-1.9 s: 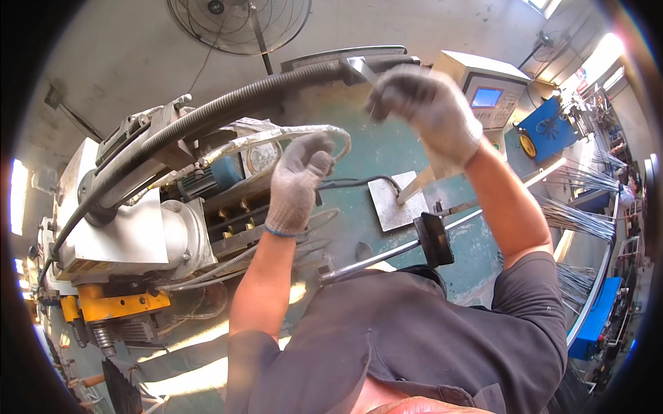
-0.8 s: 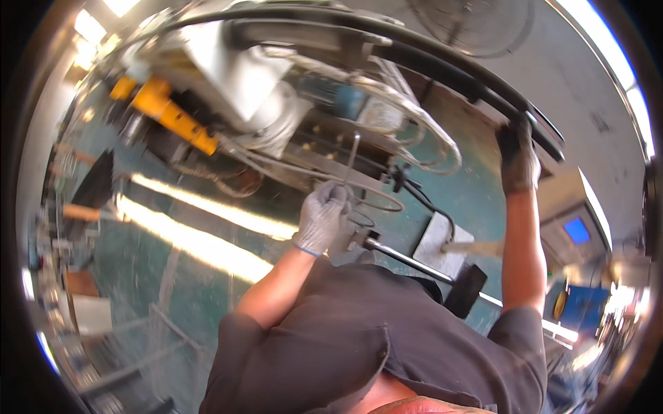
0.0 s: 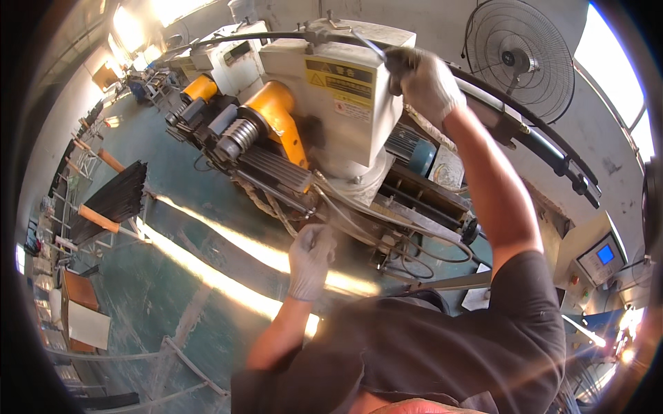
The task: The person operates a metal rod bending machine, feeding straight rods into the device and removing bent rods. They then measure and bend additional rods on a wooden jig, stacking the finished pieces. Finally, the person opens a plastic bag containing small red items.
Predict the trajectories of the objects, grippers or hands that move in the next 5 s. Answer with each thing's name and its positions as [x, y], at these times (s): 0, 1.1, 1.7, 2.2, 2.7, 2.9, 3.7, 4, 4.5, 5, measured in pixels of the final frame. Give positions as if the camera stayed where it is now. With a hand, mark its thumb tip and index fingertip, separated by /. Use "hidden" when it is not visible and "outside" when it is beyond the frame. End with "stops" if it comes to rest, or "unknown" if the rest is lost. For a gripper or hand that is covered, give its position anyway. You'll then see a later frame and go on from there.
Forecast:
left hand: [330, 229]/[332, 231] [192, 200]/[197, 202] [116, 205]/[118, 206] [86, 204]/[84, 205] [88, 211]/[81, 210] [87, 211]/[81, 209] [89, 208]/[83, 207] [104, 204]/[101, 202] [111, 203]/[112, 200] [110, 193]/[109, 194]

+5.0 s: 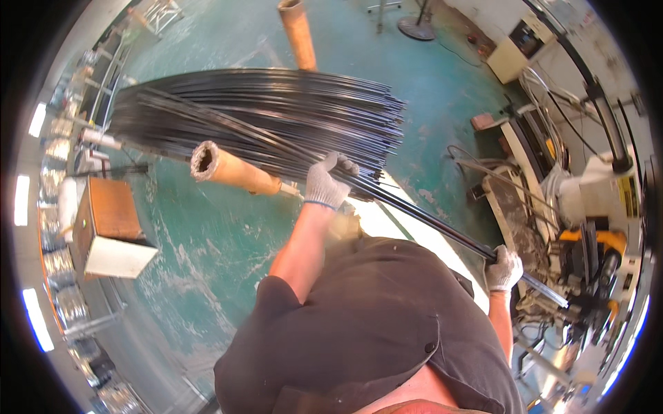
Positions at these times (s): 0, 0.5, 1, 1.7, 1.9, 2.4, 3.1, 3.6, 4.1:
bunch of black metal rods: [357, 182] [436, 258] [503, 238] [552, 238] [559, 235] [557, 237] [555, 239] [556, 239] [559, 251]
left hand: [334, 151]/[337, 157] [383, 180]/[384, 174] [565, 186]/[567, 175] [557, 140]/[559, 147] [553, 120]/[558, 128] [553, 137]/[553, 143] [566, 160]/[566, 163] [558, 139]/[558, 143] [561, 149]/[561, 153]
right hand: [494, 256]/[496, 254] [521, 337]/[521, 338] [535, 331]/[535, 325] [586, 300]/[585, 297] [590, 301]/[588, 298] [590, 302]/[589, 299] [589, 297]/[588, 295] [588, 302]/[587, 300] [591, 291]/[588, 288]

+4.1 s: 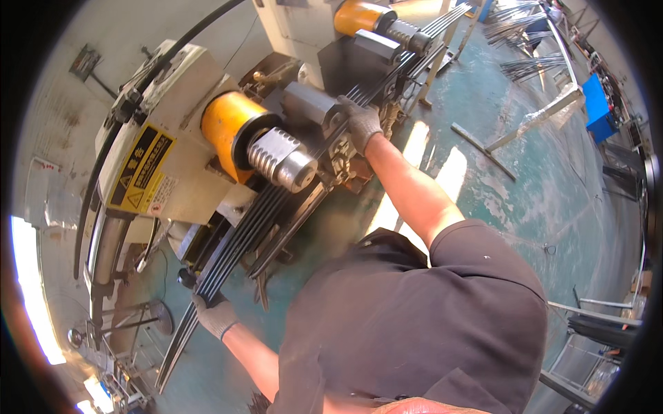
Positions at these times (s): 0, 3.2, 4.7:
bunch of black metal rods: [306, 160] [336, 142] [336, 142]
left hand: [192, 296]/[194, 285] [265, 306]/[270, 310] [306, 271]/[306, 269]
right hand: [342, 99]/[339, 104] [405, 221]/[410, 228] [425, 207]/[423, 206]

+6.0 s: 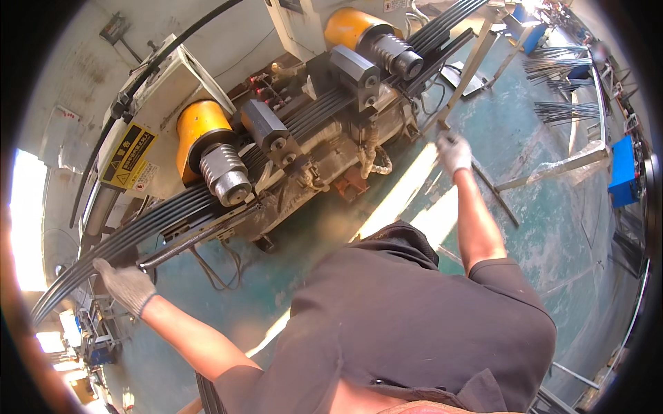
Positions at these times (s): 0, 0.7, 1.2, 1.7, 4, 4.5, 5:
bunch of black metal rods: [313, 114] [305, 120] [312, 119] [309, 112] [306, 131] [337, 304] [338, 399]
left hand: [110, 255]/[107, 248] [55, 128]/[51, 107] unknown
right hand: [440, 138]/[443, 135] outside outside outside unknown

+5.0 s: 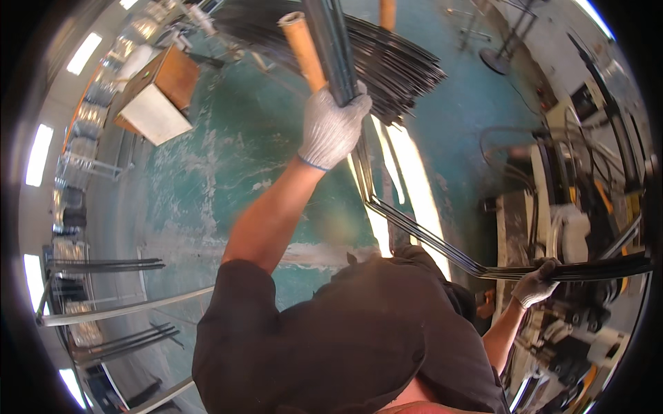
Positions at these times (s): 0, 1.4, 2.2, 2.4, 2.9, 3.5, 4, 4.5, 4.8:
bunch of black metal rods: [425, 238] [270, 132] [267, 105] [271, 98] [280, 96] stops
single black metal rod: hidden hidden hidden hidden hidden hidden [235, 48] [188, 49] [169, 52]
left hand: [366, 99]/[364, 98] [183, 74]/[182, 74] [217, 37]/[217, 36] [226, 33]/[226, 33] [233, 34]/[233, 35] [236, 34]/[233, 37] [221, 33]/[218, 36] [176, 61]/[177, 64] [163, 80]/[164, 82]
right hand: [555, 261]/[546, 261] [297, 76]/[300, 78] [285, 64]/[291, 70] [284, 65]/[289, 72] [281, 64]/[286, 67] [281, 66]/[284, 74] [266, 58]/[268, 59] [214, 4]/[216, 6] outside

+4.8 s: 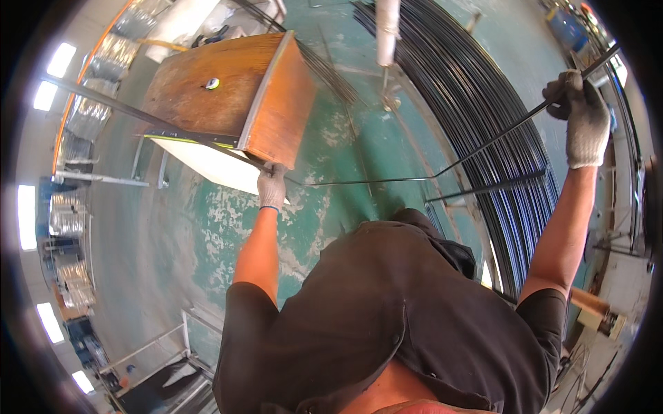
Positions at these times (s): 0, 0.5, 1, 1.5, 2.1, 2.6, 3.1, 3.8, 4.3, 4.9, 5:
single black metal rod: [368, 181] [322, 109] [298, 105] [273, 91] [277, 85] [275, 87] [260, 69] [181, 50] [254, 79] [268, 87] [269, 88]
left hand: [281, 162]/[283, 167] [212, 127]/[217, 134] [209, 147]/[207, 149] [232, 134]/[226, 135] [260, 125]/[260, 126] [260, 125]/[260, 126] [240, 110]/[242, 116] [170, 76]/[180, 69] [210, 114]/[211, 116] [253, 111]/[251, 112] [259, 113]/[258, 115]
right hand: [569, 71]/[559, 74] [396, 38]/[389, 39] [298, 26]/[301, 29] [267, 40]/[270, 41] [289, 40]/[288, 39] [291, 41]/[290, 38] [261, 18]/[260, 22] [171, 27]/[166, 32] [257, 76]/[253, 85] [283, 55]/[282, 53] [284, 58]/[284, 57]

